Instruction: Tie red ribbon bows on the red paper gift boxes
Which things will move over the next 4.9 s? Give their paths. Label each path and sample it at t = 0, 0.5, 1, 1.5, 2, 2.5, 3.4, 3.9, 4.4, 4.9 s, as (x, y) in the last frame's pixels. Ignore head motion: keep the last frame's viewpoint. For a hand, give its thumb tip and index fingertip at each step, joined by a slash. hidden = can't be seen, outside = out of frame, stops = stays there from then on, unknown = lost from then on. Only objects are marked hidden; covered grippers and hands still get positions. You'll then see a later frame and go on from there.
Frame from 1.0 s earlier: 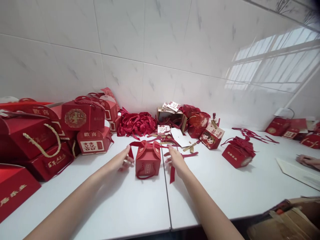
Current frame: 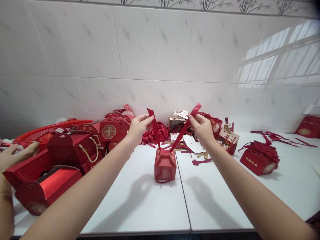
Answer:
red gift box with double-happiness label: (165, 166) (168, 173) (169, 180) (168, 181) (168, 181) (168, 181) (168, 181) (168, 182) (168, 182) (169, 186)
red satin ribbon: (166, 149) (169, 156) (170, 160) (171, 127) (171, 135) (168, 138) (170, 165) (168, 164) (170, 169) (169, 168)
left hand: (157, 116)/(154, 117) (162, 119)/(161, 120) (160, 116)/(160, 117) (173, 120)/(167, 115) (170, 135)/(171, 127) (168, 131)/(169, 123) (159, 161)/(158, 160) (164, 168)/(164, 161) (161, 165)/(156, 165) (166, 166)/(167, 174)
right hand: (188, 116)/(186, 116) (194, 107)/(192, 107) (190, 113)/(188, 115) (177, 124)/(176, 122) (176, 131)/(173, 136) (178, 139)/(170, 137) (190, 162)/(187, 156) (172, 173)/(169, 162) (183, 170)/(185, 169) (179, 164)/(177, 170)

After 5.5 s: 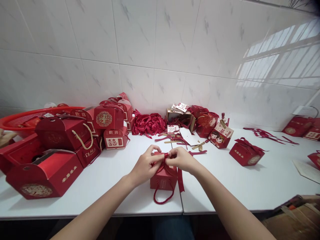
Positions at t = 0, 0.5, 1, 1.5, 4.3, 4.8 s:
red gift box with double-happiness label: (163, 175) (164, 173) (165, 173) (165, 172) (239, 160) (239, 160)
red satin ribbon: (166, 158) (165, 159) (165, 161) (164, 161) (244, 151) (244, 151)
shiny red gift box with gold emblem: hidden hidden hidden hidden (107, 153) (138, 168)
left hand: (160, 159)/(165, 163) (156, 158)/(158, 160) (157, 156)/(156, 162) (154, 157)/(148, 161) (102, 157)/(92, 152) (137, 168)/(130, 150)
right hand: (168, 163)/(170, 165) (174, 163)/(176, 163) (178, 159)/(179, 161) (180, 162)/(183, 166) (235, 180)/(231, 174) unknown

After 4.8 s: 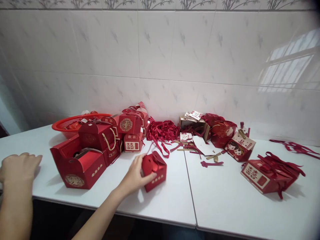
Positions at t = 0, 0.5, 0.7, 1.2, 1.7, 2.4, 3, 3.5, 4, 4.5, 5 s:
shiny red gift box with gold emblem: (154, 171) (177, 188) (178, 188) (177, 188) (179, 187) (179, 186) (177, 189) (175, 192) (176, 194) (179, 195) (178, 191)
red satin ribbon: (247, 208) (245, 208) (220, 194) (205, 185) (207, 191) (194, 186) (190, 172) (179, 180) (178, 182) (169, 178) (169, 177)
left hand: (153, 171)/(146, 153) (174, 191)/(164, 167) (174, 195)/(175, 189) (171, 220)/(179, 220) (173, 181)/(178, 174) (178, 166)/(180, 171) (162, 169)/(159, 166) (162, 171)/(157, 167) (163, 173)/(158, 168) (162, 169)/(162, 170) (142, 182)/(142, 187)

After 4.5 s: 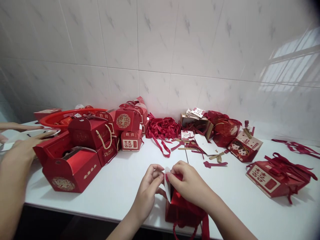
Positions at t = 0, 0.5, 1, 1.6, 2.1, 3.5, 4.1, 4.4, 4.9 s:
shiny red gift box with gold emblem: (184, 203) (184, 199) (183, 195) (183, 194) (181, 195) (189, 200) (186, 201) stops
red satin ribbon: (173, 183) (171, 180) (184, 182) (184, 181) (181, 183) (191, 179) (192, 180) (198, 138) (185, 150)
left hand: (164, 173)/(164, 174) (141, 186)/(141, 190) (173, 173)/(168, 185) (174, 176)/(164, 184) (162, 179)/(159, 183) (162, 136)/(161, 131) (189, 124)/(191, 123) (203, 142)/(190, 116) (185, 144)/(187, 130)
right hand: (168, 173)/(175, 183) (201, 175)/(200, 172) (204, 192)/(200, 186) (205, 175)/(210, 187) (202, 182)/(208, 196) (243, 140)/(236, 134) (222, 123)/(216, 126) (203, 139)/(195, 134) (202, 152)/(187, 154)

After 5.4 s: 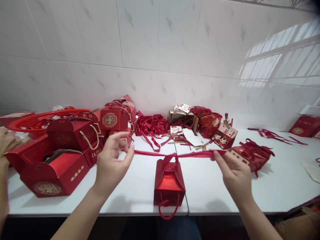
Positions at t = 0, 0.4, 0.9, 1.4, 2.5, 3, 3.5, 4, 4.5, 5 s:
shiny red gift box with gold emblem: (169, 183) (169, 183) (172, 181) (173, 188) (173, 193) (173, 188) (174, 186) (178, 191) (220, 155) (215, 142)
red satin ribbon: (171, 156) (169, 171) (170, 172) (170, 178) (173, 179) (169, 177) (171, 174) (177, 182) (223, 145) (217, 134)
left hand: (135, 148)/(130, 133) (134, 169)/(134, 166) (164, 172)/(155, 176) (160, 182)/(157, 188) (170, 177)/(176, 181) (161, 170)/(160, 178) (160, 171)/(156, 178) (164, 178)/(164, 185) (135, 148)/(126, 136) (130, 133)/(101, 125)
right hand: (214, 155)/(212, 160) (214, 171)/(212, 167) (184, 170)/(190, 175) (188, 169)/(189, 180) (179, 184)/(178, 185) (187, 176)/(189, 178) (194, 170)/(195, 168) (192, 202)/(186, 180) (214, 163)/(216, 150) (198, 190)/(193, 180)

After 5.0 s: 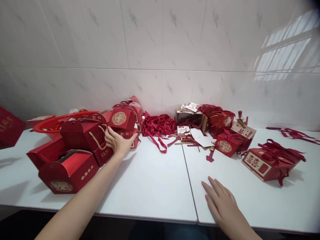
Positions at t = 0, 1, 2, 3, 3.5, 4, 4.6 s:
red gift box with round gold emblem: (122, 121) (161, 144) (160, 189) (165, 184) (165, 186) (166, 184) (163, 189)
red satin ribbon: (161, 145) hidden (183, 169) (186, 180) (172, 163) (185, 167) (163, 167)
left hand: (136, 133)/(109, 126) (158, 151)/(148, 135) (148, 212)/(145, 174) (161, 177)/(169, 170) (165, 173)/(170, 174) (160, 169)/(161, 158) (154, 168)/(152, 165)
right hand: (208, 197)/(201, 184) (208, 197)/(201, 184) (204, 179)/(203, 184) (190, 172)/(187, 173) (175, 173)/(171, 174) (189, 157)/(187, 158) (166, 166)/(164, 170)

